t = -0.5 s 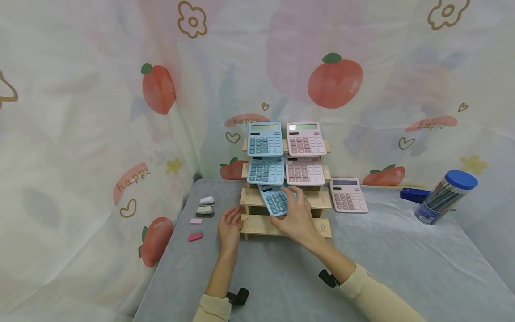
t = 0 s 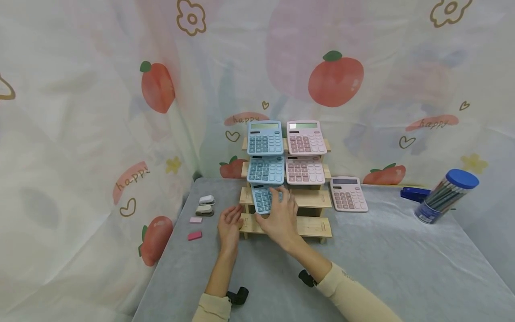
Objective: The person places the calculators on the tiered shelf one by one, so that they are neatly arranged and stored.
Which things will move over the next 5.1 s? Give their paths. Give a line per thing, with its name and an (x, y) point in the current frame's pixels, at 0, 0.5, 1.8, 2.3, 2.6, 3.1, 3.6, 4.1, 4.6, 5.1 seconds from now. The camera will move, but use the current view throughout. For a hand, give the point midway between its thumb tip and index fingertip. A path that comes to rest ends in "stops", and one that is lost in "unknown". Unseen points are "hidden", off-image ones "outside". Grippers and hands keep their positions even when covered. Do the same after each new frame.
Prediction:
pink calculator: (348, 194) (348, 194) (348, 194) (348, 195) (348, 194) (349, 194) (353, 189) (355, 190) (356, 196) (346, 208)
right hand: (264, 203) (265, 205) (346, 201) (348, 201) (348, 201) (349, 199) (353, 195) (355, 198) (356, 206) (347, 219)

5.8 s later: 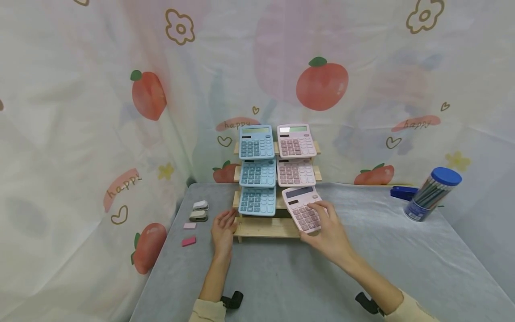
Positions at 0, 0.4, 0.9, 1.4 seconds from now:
pink calculator: (306, 209) (299, 203) (296, 198) (296, 198)
right hand: (307, 221) (298, 212) (290, 203) (293, 205)

